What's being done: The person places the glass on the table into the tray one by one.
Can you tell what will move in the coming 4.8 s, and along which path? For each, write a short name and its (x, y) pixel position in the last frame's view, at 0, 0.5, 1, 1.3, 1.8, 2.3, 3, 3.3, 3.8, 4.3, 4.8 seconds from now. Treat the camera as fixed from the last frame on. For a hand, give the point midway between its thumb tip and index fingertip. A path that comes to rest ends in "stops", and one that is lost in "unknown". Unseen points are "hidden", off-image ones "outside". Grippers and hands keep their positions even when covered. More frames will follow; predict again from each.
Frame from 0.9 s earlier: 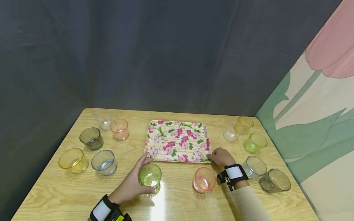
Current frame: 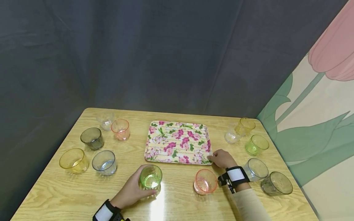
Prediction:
green glass: (151, 178) (149, 168) (154, 145) (155, 135) (158, 127) (160, 123) (157, 121) stops
left hand: (160, 178) (158, 165) (161, 143) (161, 134) (163, 126) (165, 122) (162, 120) (162, 119) (161, 119) (154, 108) (164, 111)

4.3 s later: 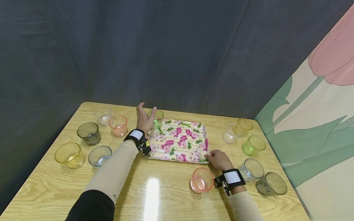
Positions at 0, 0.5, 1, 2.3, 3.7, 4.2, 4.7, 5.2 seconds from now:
pink glass: (202, 180) (202, 180) (202, 180) (202, 180) (203, 183) (195, 174) (183, 154) (168, 140)
left hand: (153, 105) (164, 109) (195, 150) (205, 181) (209, 184) (202, 174) (189, 155) (174, 140)

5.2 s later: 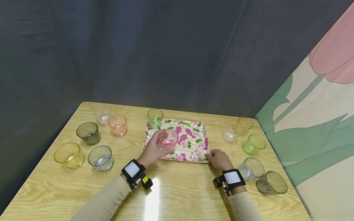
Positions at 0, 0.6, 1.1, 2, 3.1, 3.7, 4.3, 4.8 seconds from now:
pink glass: (168, 139) (153, 133) (152, 132) stops
left hand: (174, 139) (159, 133) (157, 132) (157, 128) (133, 131) (98, 146) (104, 156) (104, 154)

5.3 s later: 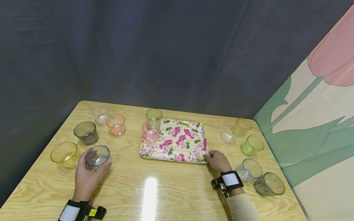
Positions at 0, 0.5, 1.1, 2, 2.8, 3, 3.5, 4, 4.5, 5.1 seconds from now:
blue glass: (98, 158) (102, 156) (127, 149) (147, 143) stops
left hand: (104, 154) (109, 152) (134, 147) (154, 142) (156, 143) (156, 143) (154, 141) (138, 130) (139, 130) (146, 138)

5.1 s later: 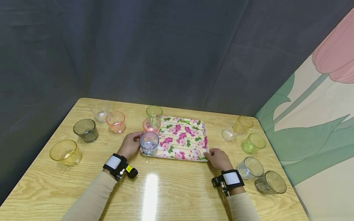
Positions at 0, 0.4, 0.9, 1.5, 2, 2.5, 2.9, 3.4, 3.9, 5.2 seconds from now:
smoky gray glass: (270, 182) (270, 182) (270, 182) (270, 182) (270, 182) (270, 182) (270, 182) (270, 182) (269, 182) (262, 153)

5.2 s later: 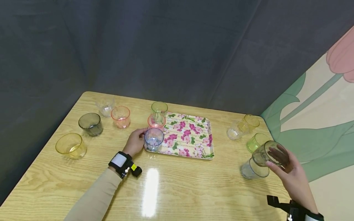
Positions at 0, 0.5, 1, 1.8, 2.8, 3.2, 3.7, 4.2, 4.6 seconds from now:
smoky gray glass: (270, 155) (232, 139) (207, 129) (182, 117) (176, 113) stops
right hand: (277, 153) (237, 138) (212, 127) (186, 116) (180, 113) (179, 113) (180, 113) (184, 110) (194, 115)

